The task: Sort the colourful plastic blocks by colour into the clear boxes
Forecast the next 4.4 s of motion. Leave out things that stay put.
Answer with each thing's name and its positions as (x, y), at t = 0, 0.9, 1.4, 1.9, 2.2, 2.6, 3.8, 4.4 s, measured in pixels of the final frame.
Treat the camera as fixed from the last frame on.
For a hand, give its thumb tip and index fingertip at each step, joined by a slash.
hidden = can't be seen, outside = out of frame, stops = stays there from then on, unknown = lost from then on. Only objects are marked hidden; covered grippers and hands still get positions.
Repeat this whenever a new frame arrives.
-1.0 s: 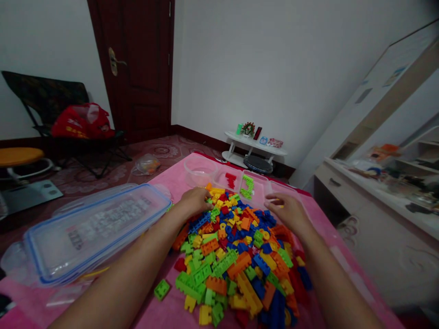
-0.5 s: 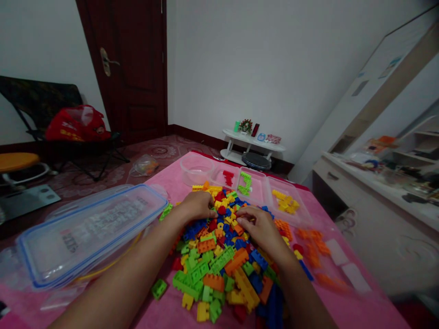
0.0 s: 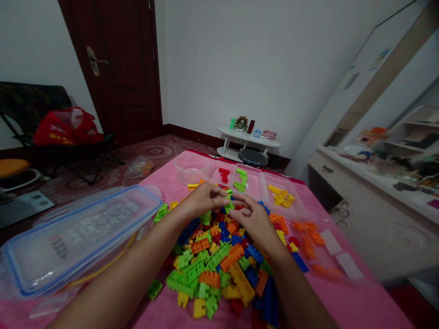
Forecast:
pile of mixed plastic blocks: (219, 256) (219, 256) (219, 256) (219, 256) (219, 256) (219, 256) (232, 251) (226, 253)
bunch of small green blocks: (228, 201) (230, 209) (231, 203) (239, 192) (244, 185) stops
orange block: hidden hidden hidden hidden hidden (270, 220) (318, 232) hidden
left hand: (230, 203)/(229, 203) (205, 221)/(209, 208) (231, 211)/(229, 197) (210, 194)/(211, 189) (218, 205)/(221, 199) (226, 216)/(229, 208) (236, 268)/(246, 246) (228, 202)/(226, 192)

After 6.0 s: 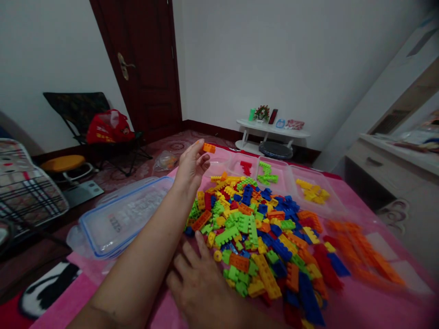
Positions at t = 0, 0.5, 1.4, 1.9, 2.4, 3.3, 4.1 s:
pile of mixed plastic blocks: (254, 233) (260, 224) (254, 241) stops
bunch of small orange blocks: (209, 148) (214, 162) (229, 188) (233, 183) (242, 192) (247, 198) (248, 200)
orange block: hidden hidden (267, 217) (280, 218) (368, 231) hidden hidden
left hand: (206, 141)/(204, 141) (219, 164)/(220, 161) (230, 195)/(231, 188) (249, 191)/(243, 186) (259, 200)/(255, 196) (260, 207)/(260, 201) (261, 207)/(262, 202)
right hand: (171, 292)/(166, 270) (210, 235)/(207, 222) (281, 218)/(271, 207) (290, 224)/(287, 225) (376, 214)/(390, 214) (304, 218)/(302, 212) (313, 216)/(310, 215)

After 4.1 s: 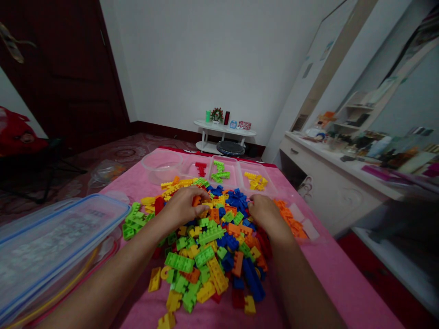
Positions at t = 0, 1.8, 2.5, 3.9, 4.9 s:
bunch of small orange blocks: (198, 201) (203, 198) (283, 213) hidden hidden
small red block: hidden hidden hidden (170, 197) (202, 187)
bunch of red blocks: hidden (263, 240) (263, 240) (258, 234) (234, 215)
left hand: (207, 206)/(209, 200) (191, 177)/(211, 180) (234, 239)/(236, 208) (167, 205)/(165, 201) (205, 192)/(205, 183)
right hand: (253, 202)/(252, 202) (198, 208)/(197, 202) (277, 200)/(276, 194) (268, 237)/(265, 235) unknown

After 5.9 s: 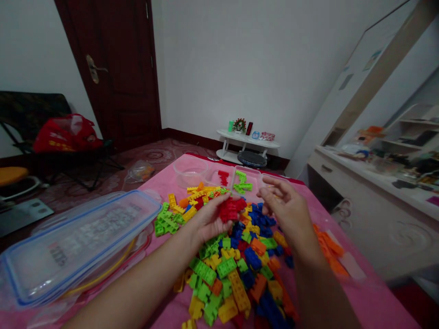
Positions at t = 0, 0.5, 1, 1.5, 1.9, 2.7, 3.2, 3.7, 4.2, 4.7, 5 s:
small red block: (225, 214) (222, 165) hidden hidden hidden hidden hidden hidden hidden hidden hidden
bunch of red blocks: (233, 208) (223, 171) (219, 177) stops
handful of green blocks: hidden hidden hidden (268, 234) (263, 216) (265, 208) (256, 216) (246, 185) hidden hidden hidden
few green blocks: hidden hidden hidden hidden (231, 198) (231, 216) (224, 187) (225, 187) (243, 188) stops
left hand: (229, 197)/(240, 199) (228, 148)/(227, 154) (233, 202)/(235, 196) (230, 200)/(233, 199) (231, 204)/(232, 200) (253, 205)/(246, 213) (227, 174)/(231, 180) (223, 183)/(227, 175) (234, 183)/(238, 183) (229, 211)/(227, 210) (219, 224)/(221, 216)
right hand: (259, 188)/(261, 180) (288, 187)/(285, 181) (269, 232)/(262, 223) (270, 239)/(269, 236) (262, 219)/(263, 219) (256, 208)/(252, 200) (250, 219)/(246, 214) (253, 174)/(259, 162) (242, 189)/(237, 184) (262, 217)/(262, 211) (264, 230)/(262, 217)

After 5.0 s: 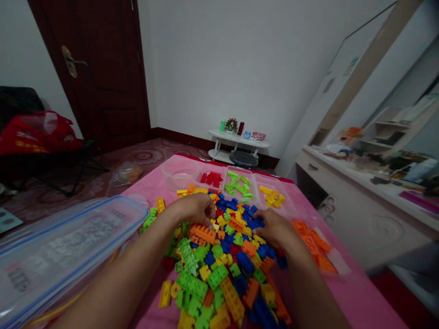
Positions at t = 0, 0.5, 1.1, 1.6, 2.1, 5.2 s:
left hand: (210, 229)/(213, 220) (202, 230)/(208, 229) (226, 204)/(223, 203) (229, 189)/(230, 197) (235, 193)/(232, 197) (185, 192)/(186, 192)
right hand: (257, 231)/(254, 218) (258, 228)/(251, 219) (254, 241)/(255, 228) (259, 234)/(257, 225) (262, 233)/(259, 226) (282, 244)/(270, 257)

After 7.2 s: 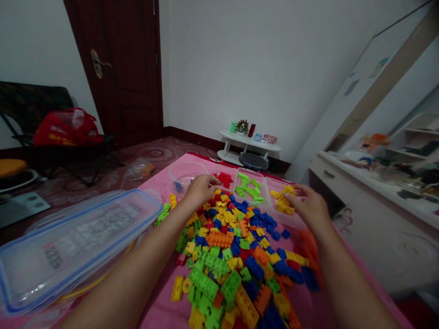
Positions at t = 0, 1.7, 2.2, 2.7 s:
small yellow blocks: (217, 193) (246, 208) (288, 205) (288, 205)
left hand: (218, 187)/(220, 186) (245, 211)/(255, 203) (209, 187)/(211, 185) (215, 202)/(217, 200)

